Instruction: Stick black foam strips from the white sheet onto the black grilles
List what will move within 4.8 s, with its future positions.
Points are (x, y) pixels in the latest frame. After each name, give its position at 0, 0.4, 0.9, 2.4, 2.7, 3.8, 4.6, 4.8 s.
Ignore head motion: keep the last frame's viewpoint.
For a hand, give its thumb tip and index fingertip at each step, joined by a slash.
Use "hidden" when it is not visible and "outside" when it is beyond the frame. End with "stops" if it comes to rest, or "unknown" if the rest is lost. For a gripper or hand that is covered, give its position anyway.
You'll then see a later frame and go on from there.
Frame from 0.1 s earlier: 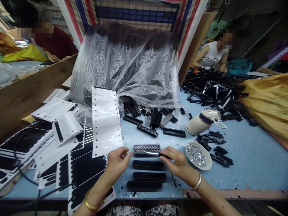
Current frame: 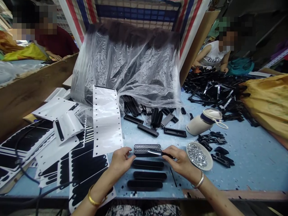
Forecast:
black foam strip: (158, 154) (148, 151) (143, 153) (142, 153) (143, 153) (144, 153) (149, 153) (151, 152)
black grille: (147, 151) (146, 153) (144, 156) (143, 156) (144, 156) (144, 156) (149, 155) (149, 155)
left hand: (133, 154)/(133, 151) (135, 155)/(138, 149) (134, 155)/(137, 152) (135, 156)/(137, 153) (135, 155)/(139, 152) (136, 154)/(140, 153) (136, 154)/(140, 150) (142, 158)/(147, 154)
right hand: (163, 155)/(159, 152) (157, 153)/(154, 151) (153, 154)/(150, 154) (151, 154)/(149, 154) (150, 154)/(148, 154) (153, 156)/(147, 152) (165, 155)/(162, 151) (164, 156)/(161, 151)

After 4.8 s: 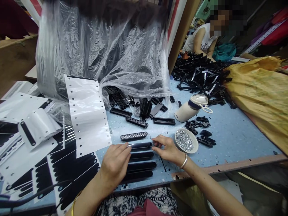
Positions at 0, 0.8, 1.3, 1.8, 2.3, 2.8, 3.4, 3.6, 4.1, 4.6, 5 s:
black foam strip: (140, 145) (143, 145) (142, 145) (141, 145) (141, 146) (140, 146) (141, 146) (141, 146) (147, 147) (148, 147) (141, 144)
thin black stick: (163, 164) (163, 164) (162, 159) (162, 148) (156, 144) (154, 145) (154, 143) (155, 144) (158, 146) (162, 147) (165, 148)
left hand: (129, 153)/(135, 148) (144, 147)/(147, 148) (145, 147)/(146, 148) (145, 147)/(146, 148) (144, 148)/(146, 149) (144, 148)/(147, 148) (144, 148)/(147, 148) (144, 148)/(147, 148) (148, 153)/(144, 153) (147, 152)/(145, 153) (146, 148)/(149, 148)
right hand: (153, 147)/(151, 142) (151, 147)/(148, 144) (162, 158)/(164, 160) (165, 149)/(163, 154) (156, 143)/(154, 147) (153, 146)/(153, 150) (154, 144)/(154, 148) (152, 144)/(154, 146) (149, 146)/(154, 148) (152, 144)/(155, 150) (170, 151)/(162, 150)

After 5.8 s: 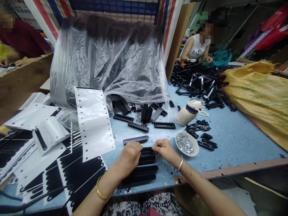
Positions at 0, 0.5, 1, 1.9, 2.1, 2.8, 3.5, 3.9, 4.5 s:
white sheet of black foam strips: (86, 178) (86, 178) (86, 178) (86, 178) (86, 178) (86, 185) (88, 183) (89, 182) (90, 187)
black foam strip: (143, 149) (142, 150) (142, 151) (139, 152) (138, 154) stops
black foam strip: hidden hidden hidden hidden hidden outside (74, 214) (74, 213) (108, 201)
left hand: (139, 151)/(143, 151) (132, 150)/(132, 158) (132, 150)/(133, 157) (127, 154)/(129, 158) (90, 176)/(95, 177) outside unknown
right hand: (153, 148)/(155, 152) (152, 148)/(156, 152) (153, 149)/(157, 152) (149, 157)/(146, 157) (113, 204)/(96, 203) outside unknown

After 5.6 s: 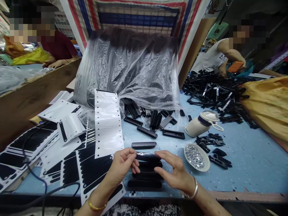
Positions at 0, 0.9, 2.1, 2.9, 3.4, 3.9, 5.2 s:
black foam strip: (147, 155) (154, 151) (141, 149) (142, 149) (142, 149) (146, 148) (142, 160)
black grille: (146, 159) (146, 159) (146, 159) (146, 159) (146, 159) (146, 159) (143, 168)
black grille: (144, 145) (144, 145) (142, 152) (142, 152) (142, 151) (146, 151) (142, 157)
left hand: (139, 153)/(138, 156) (132, 152)/(133, 154) (133, 152)/(136, 149) (134, 150)/(138, 149) (134, 150)/(138, 150) (134, 150)/(138, 147) (135, 181)/(138, 174)
right hand: (156, 166)/(154, 154) (155, 153)/(152, 152) (149, 150)/(148, 151) (148, 150)/(146, 150) (149, 150)/(146, 149) (162, 143)/(159, 144) (149, 158)/(147, 153)

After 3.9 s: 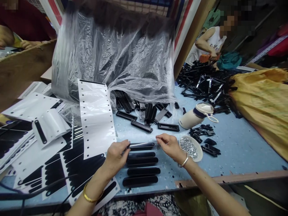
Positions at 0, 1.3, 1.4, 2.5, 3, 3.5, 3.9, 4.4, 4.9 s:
black foam strip: (141, 145) (137, 158) (137, 154) hidden hidden hidden hidden hidden hidden
batch of foam-covered black grilles: (142, 171) (141, 175) (140, 169) outside outside hidden hidden hidden hidden
black grille: (141, 155) (138, 166) (139, 161) hidden hidden hidden hidden hidden hidden
black grille: (141, 147) (137, 165) (137, 159) hidden hidden hidden hidden hidden hidden
black grille: (142, 127) (142, 127) (142, 127) (142, 127) (142, 127) (142, 127) (140, 130) (140, 160) (140, 162)
black grille: (126, 116) (126, 116) (126, 116) (126, 116) (126, 116) (126, 116) (127, 118) (140, 136) (138, 151)
left hand: (128, 148)/(132, 144) (130, 181)/(133, 173) (131, 202)/(134, 199) outside outside (82, 194)/(86, 185) (123, 119)/(128, 117) (138, 140)/(139, 142) (140, 140)/(141, 138)
right hand: (158, 138)/(155, 139) (145, 154)/(142, 149) (140, 156)/(141, 151) outside outside (117, 177)/(110, 177) (148, 137)/(146, 135) (146, 170)/(146, 160) (153, 151)/(145, 148)

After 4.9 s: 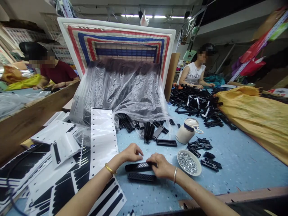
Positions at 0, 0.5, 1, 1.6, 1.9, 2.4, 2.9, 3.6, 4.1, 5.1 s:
black grille: (142, 177) (142, 177) (142, 177) (142, 177) (142, 177) (142, 177) (142, 177) (143, 186) stops
black grille: (140, 167) (140, 166) (140, 166) (140, 166) (140, 166) (140, 166) (140, 166) (143, 179) stops
black grille: (147, 131) (147, 131) (144, 155) (141, 156) (141, 156) (140, 158) (141, 161) (143, 173) stops
black grille: (151, 132) (151, 132) (151, 132) (142, 140) (138, 142) (140, 149) (142, 155) (144, 167) stops
black grille: hidden hidden (146, 136) (146, 136) (146, 136) (146, 136) (146, 136) (146, 136) (144, 142) (142, 154)
left hand: (141, 156)/(142, 154) (147, 137)/(143, 135) (135, 154)/(137, 154) (142, 146)/(137, 146) (131, 146)/(134, 141) (135, 152)/(136, 152) (135, 151)/(139, 151) (135, 158)/(135, 153) (140, 147)/(139, 147) (132, 159)/(134, 156)
right hand: (153, 166)/(146, 163) (156, 149)/(153, 144) (151, 142)/(153, 148) (149, 161)/(147, 154) (148, 160)/(145, 154) (149, 160)/(144, 155) (150, 149)/(146, 149) (156, 159)/(153, 157) (158, 152)/(155, 151) (152, 153)/(149, 150)

